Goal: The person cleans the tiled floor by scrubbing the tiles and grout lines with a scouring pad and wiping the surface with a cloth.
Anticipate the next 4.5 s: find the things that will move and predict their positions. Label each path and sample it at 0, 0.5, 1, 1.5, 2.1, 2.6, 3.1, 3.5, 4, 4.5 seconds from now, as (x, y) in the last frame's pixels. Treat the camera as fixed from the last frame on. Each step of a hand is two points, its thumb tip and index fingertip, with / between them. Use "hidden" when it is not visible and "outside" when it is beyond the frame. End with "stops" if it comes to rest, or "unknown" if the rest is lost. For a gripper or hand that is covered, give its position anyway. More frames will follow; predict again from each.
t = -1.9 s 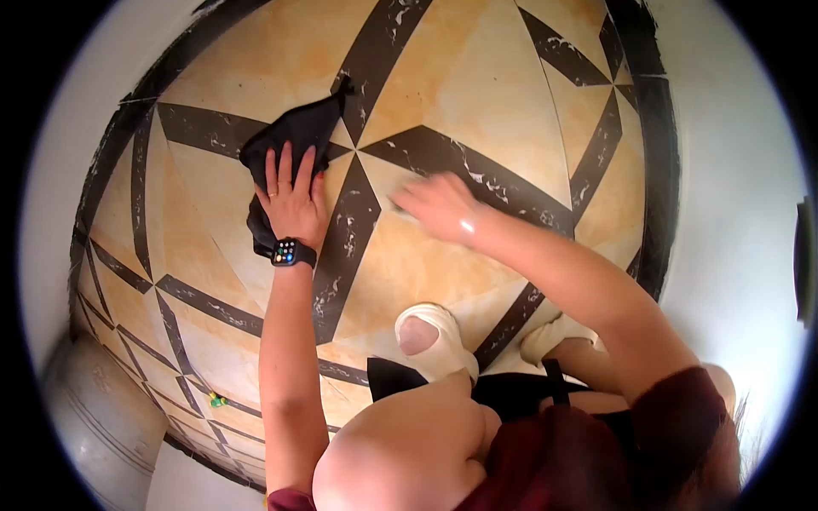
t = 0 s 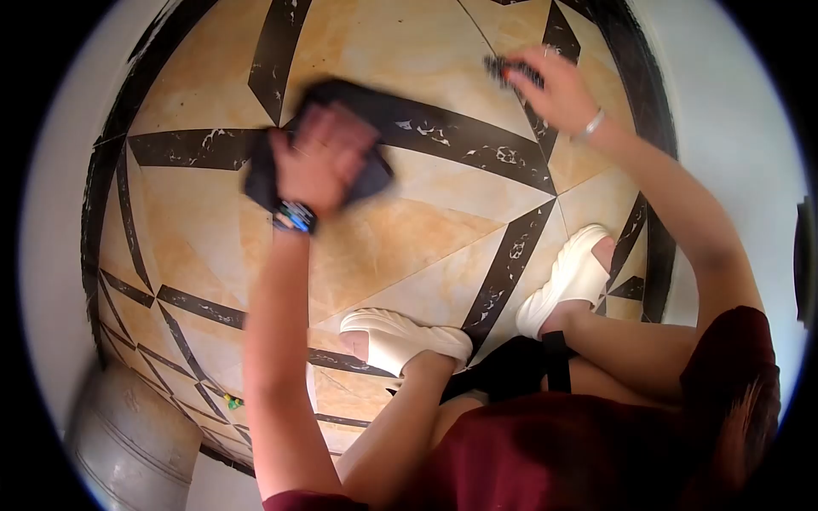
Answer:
dark cleaning cloth: (322, 143) (299, 168) (292, 168) (448, 254) (193, 98) (307, 199) (302, 180) (294, 178) (321, 30) outside
small dark scouring pad: (511, 72) (393, 271) (452, 253) (536, 75) (571, 68) (293, 71) (382, 3) (367, 4) (512, 65) (502, 14)
left hand: (347, 151)/(353, 123) (323, 194)/(328, 162) (323, 190)/(303, 148) (459, 287)/(480, 266) (204, 113)/(199, 100) (319, 232)/(324, 202) (317, 215)/(327, 185) (310, 218)/(322, 188) (366, 42)/(357, 8) outside
right hand: (511, 78)/(505, 62) (427, 280)/(423, 274) (460, 262)/(459, 260) (534, 87)/(533, 77) (565, 63)/(572, 57) (322, 68)/(310, 64) (374, 30)/(372, 17) (370, 10)/(372, 1) (503, 50)/(506, 40) (494, 6)/(497, 7)

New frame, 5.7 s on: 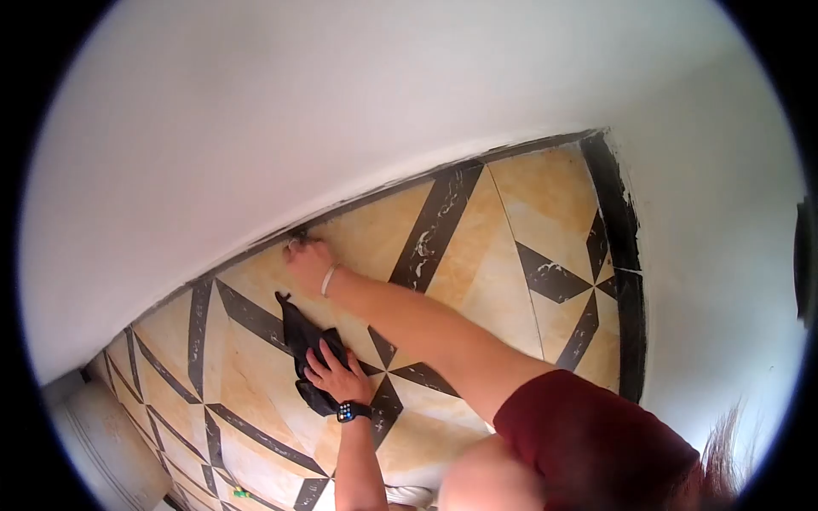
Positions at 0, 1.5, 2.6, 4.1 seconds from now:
dark cleaning cloth: (314, 358) (211, 304) (195, 389) (299, 452)
small dark scouring pad: (298, 239) (484, 308) (425, 352) (260, 376)
left hand: (350, 355)/(322, 341) (228, 317)/(211, 305) (221, 406)/(207, 394) (308, 469)/(308, 456)
right hand: (304, 258)/(303, 249) (479, 304)/(480, 297) (418, 351)/(417, 341) (286, 410)/(279, 407)

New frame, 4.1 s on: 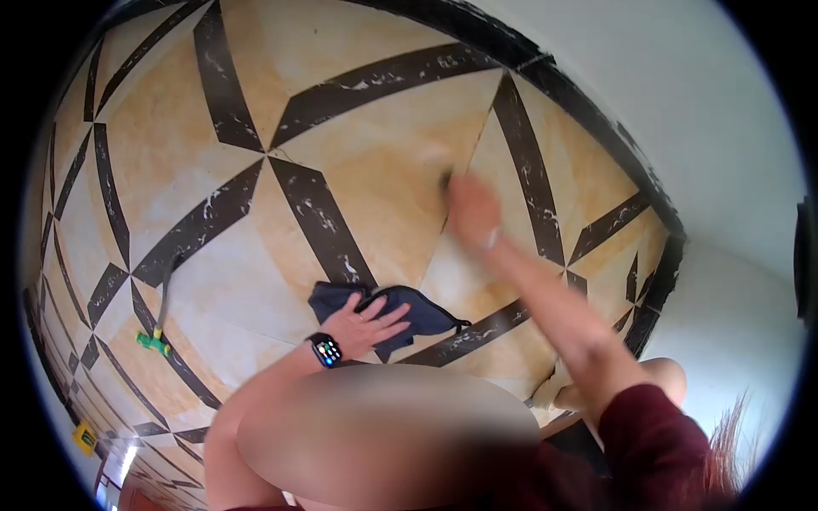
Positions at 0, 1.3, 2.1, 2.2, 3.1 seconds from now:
dark cleaning cloth: (381, 314) (436, 74) (312, 182) (230, 151) (111, 166)
small dark scouring pad: (449, 187) (528, 194) (354, 99) (330, 101) (151, 188)
left hand: (372, 345)/(406, 323) (471, 88)/(477, 66) (310, 186)/(316, 152) (235, 145)/(235, 116) (121, 184)/(114, 156)
right hand: (440, 247)/(436, 238) (521, 192)/(521, 185) (360, 111)/(350, 101) (339, 104)/(330, 98) (166, 190)/(159, 188)

